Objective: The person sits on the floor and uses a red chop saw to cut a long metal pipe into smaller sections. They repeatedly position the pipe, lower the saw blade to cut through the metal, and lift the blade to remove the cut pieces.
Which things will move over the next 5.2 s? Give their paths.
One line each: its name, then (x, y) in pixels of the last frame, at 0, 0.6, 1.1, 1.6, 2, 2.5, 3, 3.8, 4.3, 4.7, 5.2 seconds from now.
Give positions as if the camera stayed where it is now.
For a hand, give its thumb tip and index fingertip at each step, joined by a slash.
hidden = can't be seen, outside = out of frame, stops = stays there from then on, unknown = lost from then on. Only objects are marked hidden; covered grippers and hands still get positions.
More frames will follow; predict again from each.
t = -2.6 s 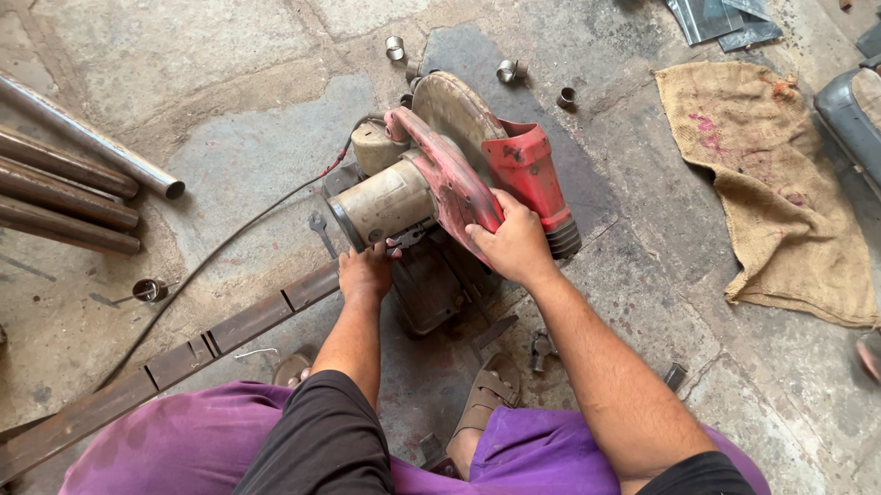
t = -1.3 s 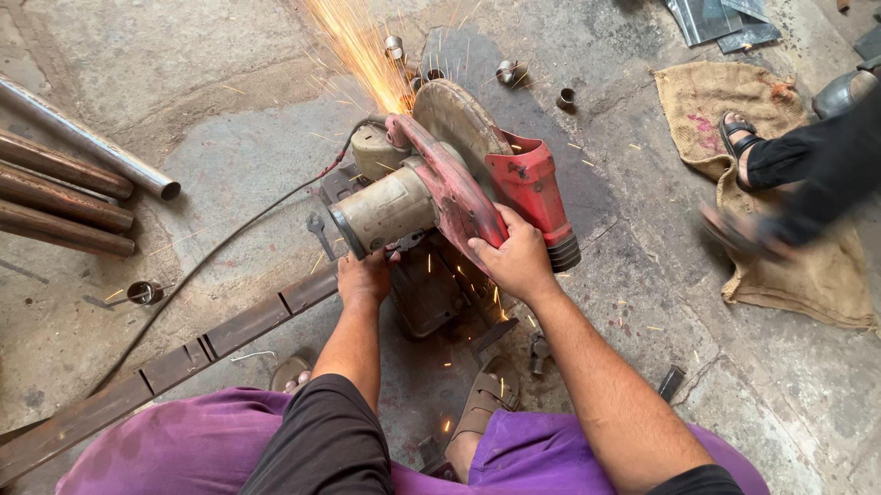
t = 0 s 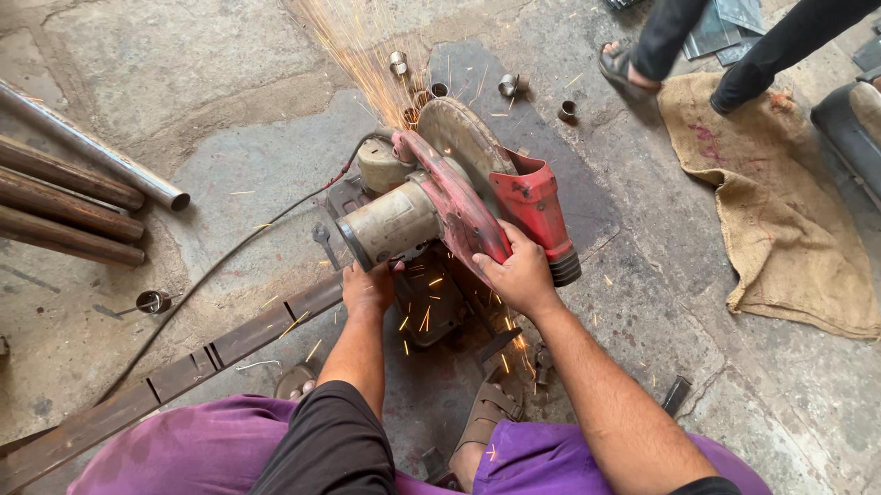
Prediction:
red chop saw: (453, 199) (457, 201) (455, 203) (455, 207) (455, 206) (454, 208) (454, 210) (454, 209) (453, 207) (453, 205) (438, 159)
left hand: (402, 266)/(389, 261) (405, 267)/(390, 268) (400, 263)/(382, 259) (403, 264)/(380, 257) (405, 263)/(378, 257) (404, 266)/(375, 257) (402, 262)/(378, 254) (404, 260)/(376, 251) (403, 261)/(377, 251) (401, 259)/(374, 251) (397, 268)/(381, 257)
right hand: (476, 256)/(489, 224) (480, 259)/(492, 225) (480, 262)/(495, 228) (480, 265)/(495, 232) (481, 266)/(495, 233) (480, 268)/(495, 235) (482, 269)/(496, 238) (482, 270)/(497, 239) (481, 271)/(497, 240) (478, 263)/(495, 228) (447, 190)/(456, 170)

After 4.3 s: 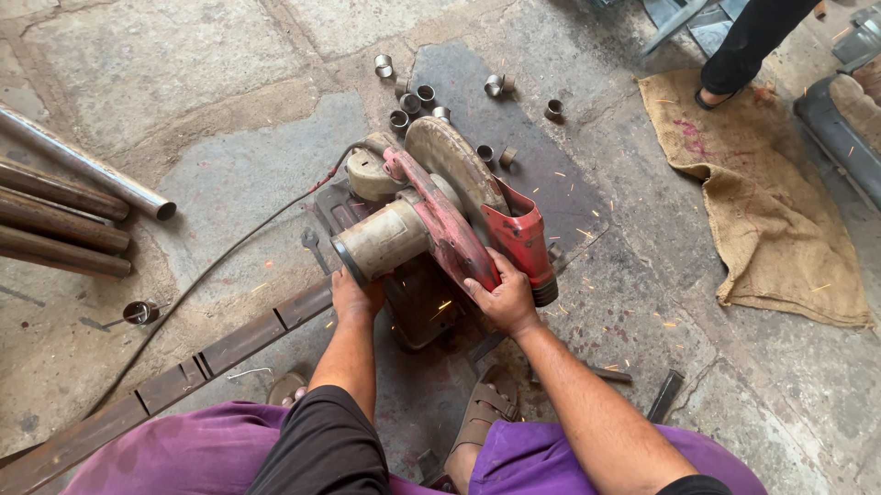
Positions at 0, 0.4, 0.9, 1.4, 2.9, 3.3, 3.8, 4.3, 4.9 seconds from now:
red chop saw: (438, 217) (438, 215) (419, 171) (414, 170) (423, 176) stops
left hand: (390, 272)/(365, 263) (389, 271)/(361, 263) (385, 279)/(369, 269) (385, 280)/(368, 267) (366, 298)/(369, 277) (367, 290)/(369, 266) (376, 297)/(381, 271) (379, 285)/(381, 265) (372, 292)/(377, 268)
right hand: (469, 280)/(483, 248) (465, 272)/(480, 236) (429, 202)/(437, 181) stops

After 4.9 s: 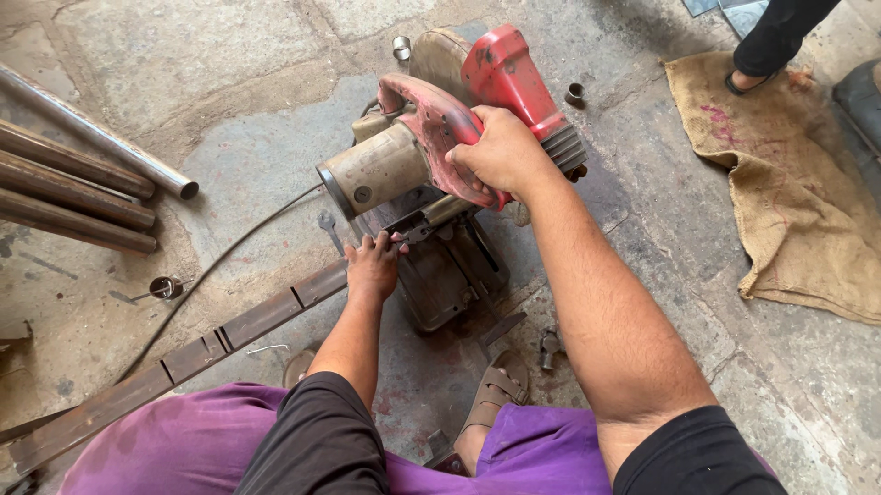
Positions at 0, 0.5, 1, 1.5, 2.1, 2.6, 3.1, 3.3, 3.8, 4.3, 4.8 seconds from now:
red chop saw: (440, 125) (438, 132) (450, 166) (453, 176) (452, 177) (452, 178) (451, 180) (451, 181) (452, 185) (452, 188) (455, 192)
left hand: (388, 262)/(394, 239) (400, 250)/(390, 243) (403, 246)/(396, 241) stops
right hand: (448, 158)/(452, 137) (452, 167)/(457, 143) (474, 218)/(487, 186) (475, 229)/(488, 196) (477, 232)/(487, 200) (476, 234)/(486, 201) (477, 237)/(487, 205) (476, 237)/(490, 203) (477, 241)/(488, 210) (477, 244)/(489, 213) (479, 248)/(493, 217)

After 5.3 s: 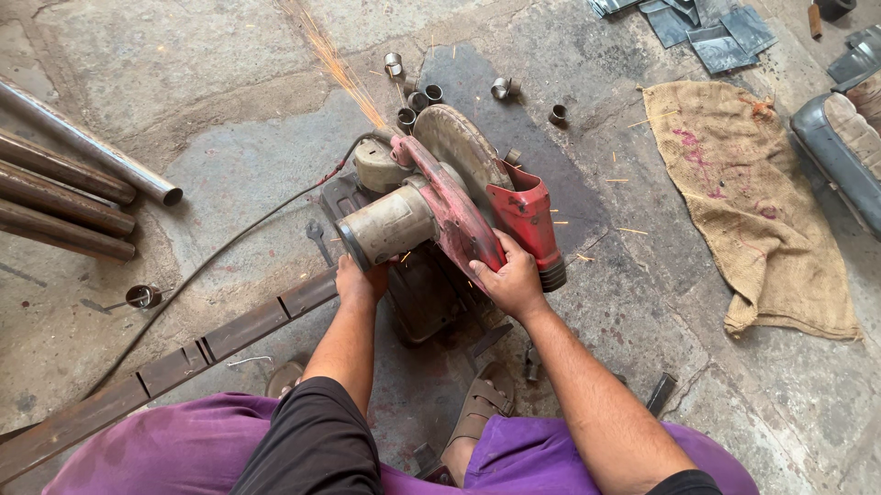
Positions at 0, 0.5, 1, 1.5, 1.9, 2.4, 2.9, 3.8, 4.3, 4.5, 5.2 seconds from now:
red chop saw: (449, 205) (448, 205) (447, 205) (446, 182) (425, 127) (430, 132) (434, 134) (423, 134) (422, 134) (427, 145) (432, 175)
red-handled pliers: hidden hidden hidden (401, 245) (398, 244) (390, 245) (441, 265) (407, 240) (409, 238) (411, 238) hidden
short metal pipe: hidden hidden hidden hidden (432, 218) (423, 209) (485, 245) (442, 214) (444, 214) (440, 216) hidden
left hand: (397, 257)/(374, 253) (397, 256)/(372, 252) (396, 256)/(371, 252) (396, 256)/(382, 249) (391, 257)/(381, 255) (373, 266)/(378, 246) (435, 272)/(430, 265) (403, 249)/(388, 247) (407, 245)/(391, 243) (407, 245)/(391, 243) (400, 242)/(394, 242)
right hand: (473, 263)/(487, 230) (473, 264)/(489, 231) (473, 265)/(489, 234) (467, 238)/(485, 202) (428, 108)/(437, 127) (427, 125)/(440, 133) (427, 129)/(442, 136) (421, 142)/(434, 141) (425, 150)/(437, 143) (442, 174)/(455, 163) (458, 225)/(471, 201)

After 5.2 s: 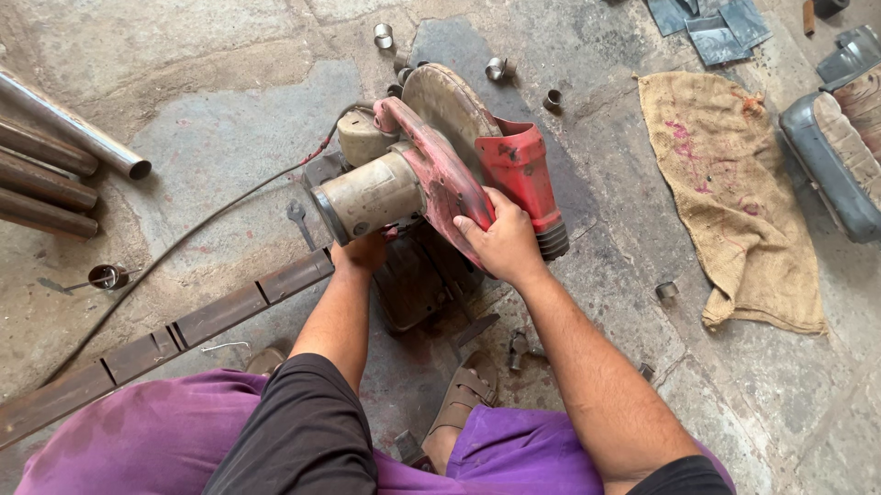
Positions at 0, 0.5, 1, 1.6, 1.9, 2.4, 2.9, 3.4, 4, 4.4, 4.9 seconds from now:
red chop saw: (432, 165) (436, 169) (435, 170) (435, 170) (435, 170) (435, 170) (435, 172) (437, 175) (437, 178) stops
left hand: (391, 230)/(385, 231) (396, 228)/(380, 209) (393, 227)/(379, 210) (395, 228)/(377, 213) (396, 227)/(378, 214) (388, 223)/(386, 218) (395, 228)/(381, 220) (392, 232)/(381, 230) (390, 229)/(383, 227) (394, 230)/(381, 224) (392, 227)/(384, 218)
right hand: (457, 219)/(470, 194) (459, 226)/(473, 198) (459, 225)/(473, 200) (460, 225)/(473, 199) (459, 226)/(472, 199) (459, 227)/(471, 200) (460, 230)/(472, 202) (462, 232)/(473, 205) (462, 235)/(474, 209) stops

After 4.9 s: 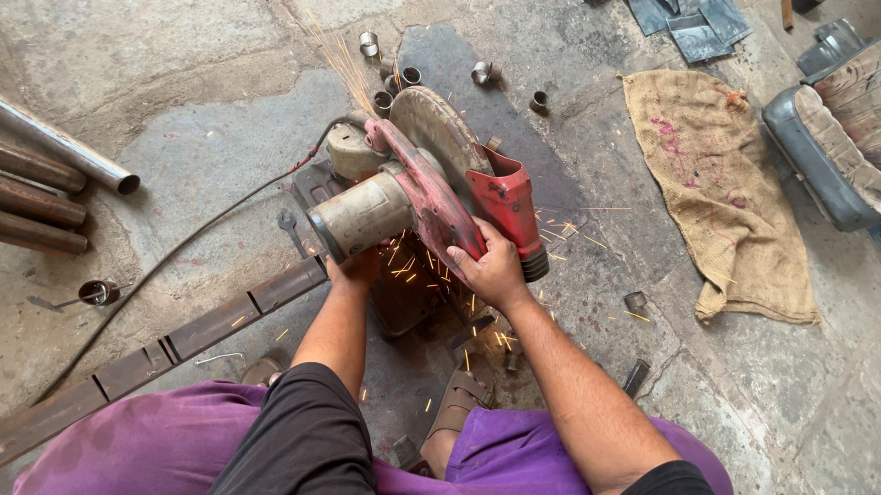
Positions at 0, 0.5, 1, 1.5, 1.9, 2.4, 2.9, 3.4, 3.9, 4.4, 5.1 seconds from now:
red chop saw: (424, 193) (424, 196) (424, 196) (424, 198) (423, 198) (424, 196) (423, 197) (423, 195) (403, 146) (397, 150) (412, 156)
left hand: (382, 235)/(374, 227) (383, 234)/(369, 221) (384, 236)/(364, 218) (382, 238)/(362, 219) (376, 237)/(361, 221) (372, 238)/(364, 222) (381, 236)/(364, 216) (376, 234)/(363, 218) (381, 249)/(365, 240) (367, 265)/(372, 256) (369, 263)/(361, 240)
right hand: (450, 249)/(463, 221) (451, 253)/(464, 223) (451, 253)/(464, 224) (451, 255)/(463, 226) (451, 257)/(464, 228) (451, 256)/(464, 228) (450, 257)/(464, 228) (447, 253)/(465, 222) (421, 180)/(430, 161) (409, 169)/(415, 160) (413, 168)/(421, 157)

